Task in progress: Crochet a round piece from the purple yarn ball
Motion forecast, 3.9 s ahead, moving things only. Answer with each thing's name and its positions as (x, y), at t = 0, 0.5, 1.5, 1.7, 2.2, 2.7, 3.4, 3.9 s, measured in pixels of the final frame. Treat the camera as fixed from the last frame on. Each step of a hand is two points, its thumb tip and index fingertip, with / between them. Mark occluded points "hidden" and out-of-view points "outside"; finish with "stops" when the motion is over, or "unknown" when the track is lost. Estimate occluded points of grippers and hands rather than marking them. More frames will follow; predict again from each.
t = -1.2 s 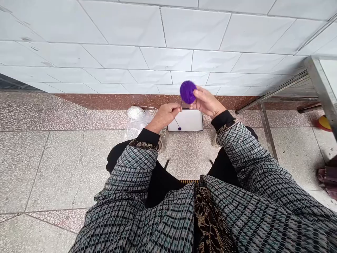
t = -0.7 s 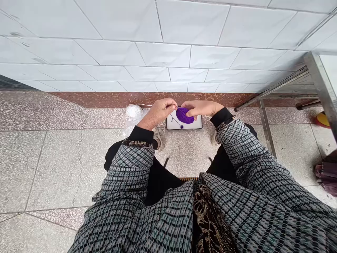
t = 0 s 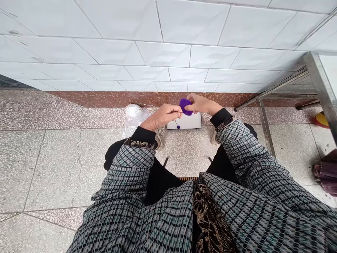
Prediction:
purple yarn ball: (186, 106) (190, 94) (190, 87) (187, 93) (187, 104) (188, 95) (185, 112) (191, 92)
small purple crochet piece: (178, 127) (179, 126) (187, 122) (187, 126) (186, 124) (184, 125) (182, 127) (181, 125)
left hand: (180, 115)/(178, 120) (175, 109)/(173, 113) (179, 108)/(177, 113) (183, 116)/(182, 120) (171, 103)/(171, 108) (186, 115)/(181, 119) (173, 101)/(175, 105) (185, 114)/(185, 118)
right hand: (183, 110)/(186, 103) (185, 93)/(182, 89) (184, 82)/(185, 82) (179, 92)/(186, 87) (186, 103)/(180, 99) (183, 97)/(184, 91) (181, 112)/(179, 111) (184, 91)/(188, 89)

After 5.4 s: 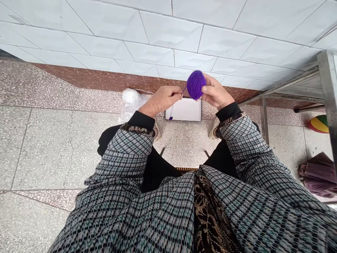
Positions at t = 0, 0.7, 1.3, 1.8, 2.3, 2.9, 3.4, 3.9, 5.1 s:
purple yarn ball: (196, 84) (200, 79) (186, 105) (195, 80) (192, 90) (190, 99) (212, 63) (190, 114) (192, 96)
small purple crochet piece: (171, 118) (175, 115) (174, 117) (175, 118) (171, 114) (176, 117) (177, 116) (178, 117) (178, 119)
left hand: (179, 96)/(180, 100) (182, 99)/(182, 104) (178, 94)/(180, 98) (183, 95)/(182, 100) (177, 93)/(179, 97) (182, 102)/(181, 107) (182, 102)/(180, 107) (178, 98)/(178, 104) (181, 98)/(184, 103)
right hand: (188, 86)/(186, 81) (191, 76)/(193, 74) (186, 110)/(182, 102) (191, 84)/(191, 76) unknown

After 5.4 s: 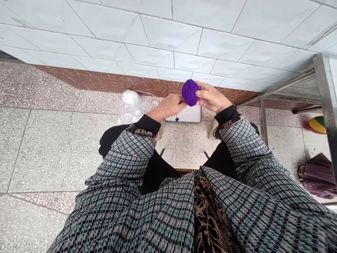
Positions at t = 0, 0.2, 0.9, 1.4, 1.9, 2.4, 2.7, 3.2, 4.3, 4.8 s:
purple yarn ball: (191, 93) (191, 90) (188, 105) (194, 81) (202, 79) (190, 105) (194, 77) (195, 99) (195, 114) (190, 109)
small purple crochet piece: (177, 119) (177, 118) (177, 119) (176, 119) (175, 117) (176, 120) (173, 118) (179, 120) (178, 127) (181, 124)
left hand: (185, 103)/(187, 106) (185, 102)/(187, 105) (179, 96)/(180, 101) (188, 106)/(187, 111) (180, 100)/(180, 105) (175, 96)/(176, 102) (184, 106)/(183, 111) (177, 97)/(178, 101) (180, 108)/(181, 113) (183, 115)/(184, 119)
right hand: (192, 91)/(184, 85) (190, 89)/(187, 84) (188, 110)/(185, 99) (187, 85)/(190, 77) (200, 84)/(195, 78) (191, 108)/(187, 97) (191, 84)/(195, 71) (197, 104)/(186, 92) (194, 115)/(185, 99) (188, 112)/(186, 101)

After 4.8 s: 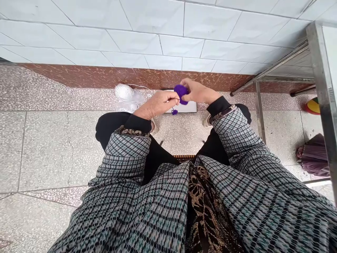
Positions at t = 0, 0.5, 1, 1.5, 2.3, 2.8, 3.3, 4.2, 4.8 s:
purple yarn ball: (181, 94) (185, 91) (191, 78) (199, 75) (183, 100) (174, 95) stops
small purple crochet piece: (174, 112) (176, 107) (177, 102) (170, 90) (159, 89) (169, 89) (171, 87) (171, 87) (174, 90)
left hand: (176, 102)/(177, 106) (176, 101)/(176, 104) (180, 107)/(184, 104) (170, 94)/(170, 89) (154, 92)/(155, 90) (165, 92)/(165, 91) (168, 90)/(165, 87) (173, 90)/(168, 90) (173, 92)/(174, 86)
right hand: (181, 99)/(178, 89) (186, 95)/(178, 84) (191, 79)/(181, 69) (194, 72)/(187, 66) (181, 102)/(183, 96) (169, 88)/(169, 87) (172, 88)/(172, 88) (172, 87)/(171, 86) (172, 88)/(174, 90)

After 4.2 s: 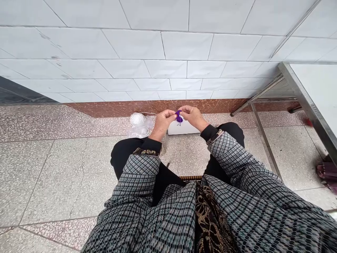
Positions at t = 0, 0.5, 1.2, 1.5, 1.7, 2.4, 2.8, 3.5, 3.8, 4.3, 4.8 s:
small purple crochet piece: (178, 113) (180, 115) (178, 114) (179, 114) (178, 115) (178, 111) (180, 113) (184, 116) (184, 108) (186, 113) (188, 116)
left hand: (179, 115)/(175, 115) (179, 117)/(180, 112) (176, 113)/(174, 114) (179, 114)/(174, 115) (179, 115)/(175, 116) (177, 114)/(176, 114) (181, 115)/(177, 114) (184, 117)/(181, 117) (184, 112)/(184, 109) (183, 109)/(184, 112) (184, 110)/(184, 113)
right hand: (178, 113)/(178, 112) (178, 114)/(181, 115) (174, 117)/(175, 114) (175, 116)/(179, 115) (177, 116)/(181, 113) (176, 113)/(180, 112) (177, 115)/(183, 114) (179, 118)/(184, 116) (179, 110)/(185, 107) (184, 116)/(186, 111) (185, 119)/(187, 115)

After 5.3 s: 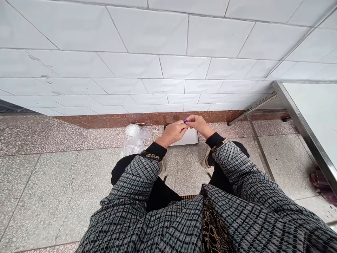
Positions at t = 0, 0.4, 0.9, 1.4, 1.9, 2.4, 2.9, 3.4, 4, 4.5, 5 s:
small purple crochet piece: (186, 122) (188, 128) (185, 122) (184, 124) (186, 121) (187, 120) (186, 120) (186, 121) (184, 127) (184, 123) (174, 116)
left hand: (185, 129)/(187, 131) (185, 129)/(186, 132) (182, 122)/(183, 125) (180, 122)/(181, 124) (184, 127)/(185, 131) (186, 129)/(186, 132) (187, 131)/(186, 135) (185, 129)/(184, 133) (182, 125)/(182, 128) (181, 122)/(182, 122) (175, 115)/(173, 118)
right hand: (183, 124)/(187, 121) (184, 129)/(186, 128) (183, 128)/(184, 120) (183, 127)/(184, 125) (184, 124)/(188, 122) (185, 121)/(190, 120) (184, 121)/(189, 120) (185, 123)/(189, 121) (183, 127)/(187, 125) (181, 124)/(186, 123) (174, 121)/(177, 120)

